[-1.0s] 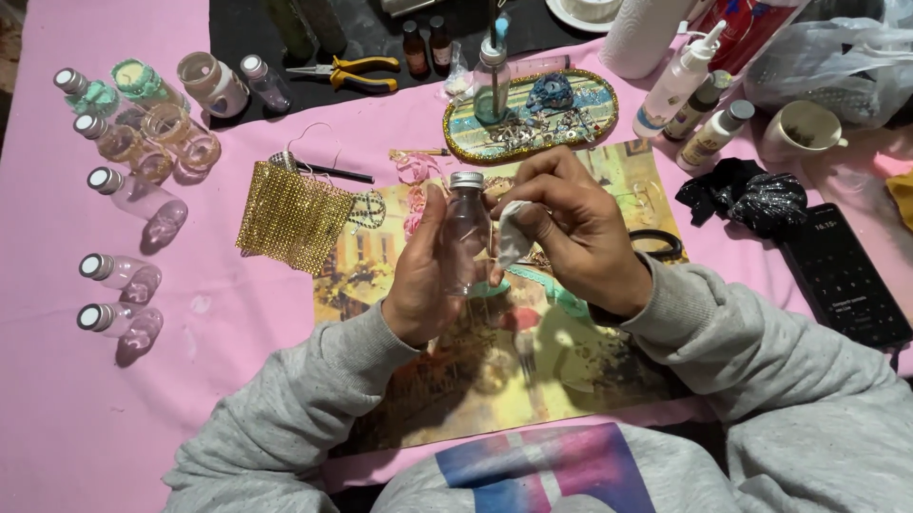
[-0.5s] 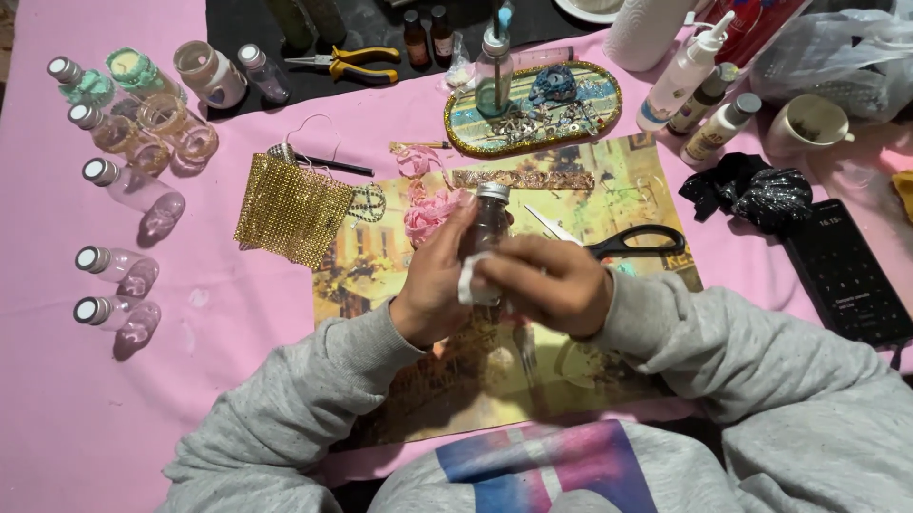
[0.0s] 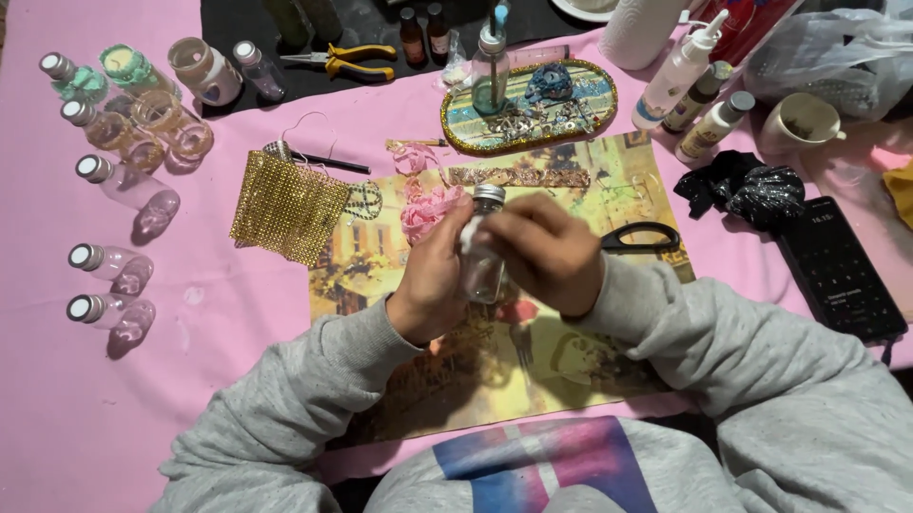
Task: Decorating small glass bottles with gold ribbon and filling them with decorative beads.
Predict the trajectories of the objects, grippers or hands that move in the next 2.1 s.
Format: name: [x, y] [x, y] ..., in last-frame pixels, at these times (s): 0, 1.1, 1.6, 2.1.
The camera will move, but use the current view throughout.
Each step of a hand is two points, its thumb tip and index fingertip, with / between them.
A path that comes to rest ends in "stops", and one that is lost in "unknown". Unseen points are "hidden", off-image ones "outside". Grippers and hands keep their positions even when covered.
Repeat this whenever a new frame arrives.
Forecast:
clear bottle with silver cap: [484, 245] [461, 227] [466, 226] [472, 238]
crumpled white tissue: [474, 235] [486, 284] [469, 272] [495, 214]
left hand: [461, 206]/[491, 222] [436, 185]/[480, 210] [440, 191]/[482, 200] [458, 197]/[497, 211]
right hand: [493, 253]/[488, 225] [521, 283]/[504, 280] [495, 303]/[475, 262] [509, 300]/[483, 252]

